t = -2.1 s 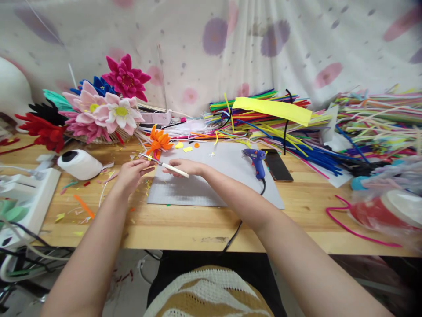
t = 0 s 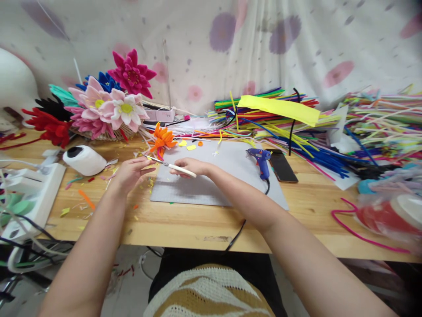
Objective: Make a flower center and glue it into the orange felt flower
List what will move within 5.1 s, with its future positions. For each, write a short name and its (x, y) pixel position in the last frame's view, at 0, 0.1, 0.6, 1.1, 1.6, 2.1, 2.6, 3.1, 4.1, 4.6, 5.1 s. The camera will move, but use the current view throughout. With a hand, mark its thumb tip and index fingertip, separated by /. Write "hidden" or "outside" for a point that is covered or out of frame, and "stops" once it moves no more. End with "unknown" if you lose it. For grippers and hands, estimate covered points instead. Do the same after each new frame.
white-handled scissors: (173, 166) (175, 166) (176, 167) (176, 167) (178, 167) (178, 167) (178, 166) (181, 167) (182, 167) (183, 167) (187, 169)
tiny yellow felt piece: (150, 159) (150, 159) (153, 161) (154, 160) (154, 160) (152, 158) (153, 158) (161, 159) (161, 159) (163, 159) (162, 163)
left hand: (152, 163)/(151, 162) (152, 164)/(152, 163) (155, 166)/(156, 164) (154, 165)/(156, 163) (155, 165)/(155, 164) (152, 163)/(152, 160) (152, 162)/(154, 159) (159, 160)/(161, 160) (163, 161)/(165, 162) (164, 160)/(164, 162) (165, 166)/(164, 168)
right hand: (168, 174)/(176, 174) (169, 175)/(176, 175) (172, 177)/(178, 175) (171, 175)/(177, 175) (173, 175)/(179, 175) (174, 175)/(180, 173) (174, 172)/(181, 172) (176, 176)/(184, 167) (178, 174)/(186, 167) (179, 172)/(187, 168) (183, 177)/(188, 173)

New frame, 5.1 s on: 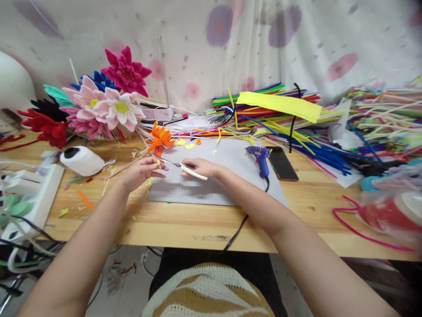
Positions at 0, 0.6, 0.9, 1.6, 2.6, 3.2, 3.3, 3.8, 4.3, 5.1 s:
white-handled scissors: (185, 168) (184, 167) (183, 167) (183, 165) (181, 167) (192, 157) (201, 154) (233, 150) (224, 144) (231, 144)
tiny yellow felt piece: (159, 163) (159, 161) (158, 162) (155, 161) (158, 162) (164, 160) (167, 161) (204, 154) (203, 155) (210, 159)
left hand: (161, 166)/(161, 168) (160, 164)/(163, 162) (158, 163)/(161, 161) (156, 164)/(156, 164) (159, 163)/(159, 161) (166, 161)/(164, 163) (170, 161)/(167, 163) (205, 153)/(203, 155) (205, 154)/(202, 156) (215, 161)/(211, 162)
right hand: (180, 176)/(186, 172) (180, 177)/(187, 171) (179, 176)/(188, 171) (176, 173)/(185, 169) (176, 173)/(186, 170) (186, 162)/(195, 162) (195, 161)/(203, 159) (233, 156)/(237, 155) (228, 144)/(228, 139) (209, 162)/(209, 152)

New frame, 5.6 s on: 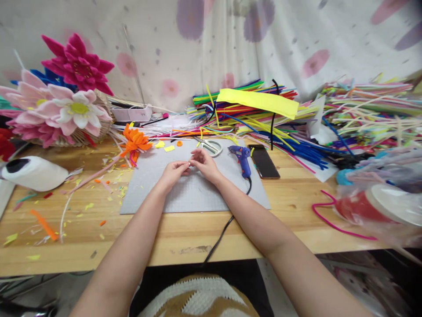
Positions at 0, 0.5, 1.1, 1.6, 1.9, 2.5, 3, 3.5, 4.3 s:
tiny yellow felt piece: (190, 162) (192, 164) (190, 165) (191, 167) (201, 156) (203, 156) (200, 161) stops
small orange felt circle: (179, 144) (179, 144) (179, 144) (179, 144) (179, 144) (182, 143) (189, 165) (186, 164) (189, 168)
left hand: (193, 163)/(192, 165) (194, 164)/(191, 166) (189, 167)/(189, 170) (191, 167)/(190, 169) (177, 148)/(177, 140) (182, 146)/(186, 140) (189, 164)/(187, 160) (188, 163)/(182, 159) (189, 169)/(189, 156)
right hand: (190, 161)/(192, 154) (192, 162)/(194, 153) (193, 168)/(182, 157) (194, 168)/(189, 151) (202, 158)/(209, 142) (204, 158)/(209, 144) (203, 163)/(200, 149) stops

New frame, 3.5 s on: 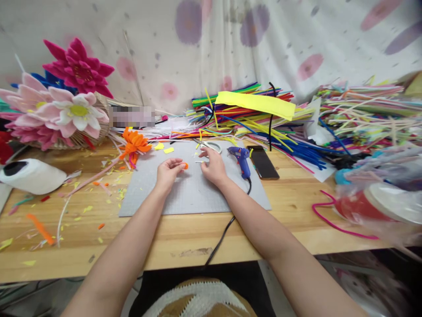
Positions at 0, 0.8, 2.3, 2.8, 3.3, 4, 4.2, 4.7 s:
tiny yellow felt piece: (199, 161) (198, 162) (192, 161) (189, 160) (179, 155) (188, 163) (187, 162) (191, 164)
left hand: (188, 164)/(182, 161) (189, 171)/(189, 158) (190, 162)/(188, 156) (189, 158)/(187, 158) (175, 152)/(174, 152) (190, 161)/(186, 163) (191, 162)/(188, 164) (194, 165)/(189, 163)
right hand: (205, 164)/(199, 150) (204, 164)/(197, 152) (193, 160)/(196, 152) (190, 162)/(193, 153) (192, 163)/(193, 155) (194, 165)/(194, 159) stops

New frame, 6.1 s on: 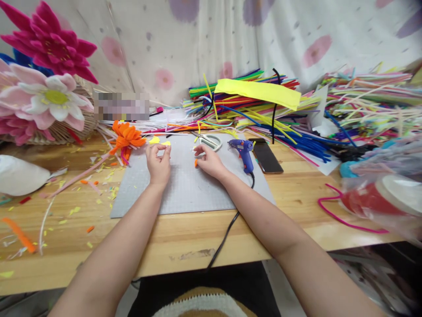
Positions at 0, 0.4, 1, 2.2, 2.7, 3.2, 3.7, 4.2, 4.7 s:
tiny yellow felt piece: (169, 148) (179, 151) (188, 155) (184, 157) (184, 156) (189, 159) (195, 158) (202, 159) (198, 162)
small orange felt circle: (196, 163) (196, 163) (191, 168) (190, 170) (194, 167) stops
left hand: (170, 147)/(167, 149) (179, 151)/(176, 154) (189, 158)/(186, 159) (184, 157)/(182, 158) (183, 156)/(181, 158) (189, 160)/(188, 162) (194, 165)/(194, 166) (186, 158)/(179, 142) (193, 155)/(196, 165)
right hand: (199, 162)/(194, 152) (197, 161)/(193, 153) (192, 170)/(187, 155) (199, 168)/(193, 157) (196, 167)/(193, 163) (207, 156)/(203, 154) (196, 162)/(196, 157) (200, 158)/(204, 152) (199, 161)/(202, 154)

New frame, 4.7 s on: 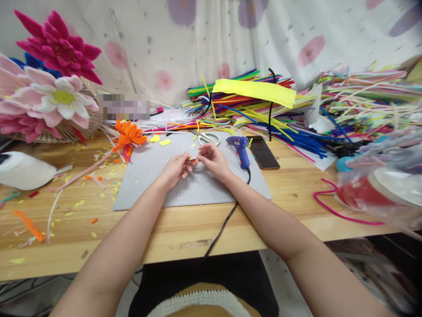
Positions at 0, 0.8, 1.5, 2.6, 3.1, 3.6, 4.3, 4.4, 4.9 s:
left hand: (192, 151)/(195, 160) (194, 153)/(192, 156) (195, 158)/(192, 156) (199, 156)/(196, 158) (197, 156)/(194, 158) (174, 148)/(171, 149) (160, 141)/(156, 145) (173, 146)/(169, 149) (190, 161)/(187, 162)
right hand: (197, 157)/(200, 150) (195, 160)/(197, 153) (195, 160)/(199, 152) (195, 158)/(199, 152) (197, 157)/(201, 151) (209, 159)/(206, 156) (212, 152)/(211, 150) (206, 154)/(205, 151) (199, 165)/(191, 153)

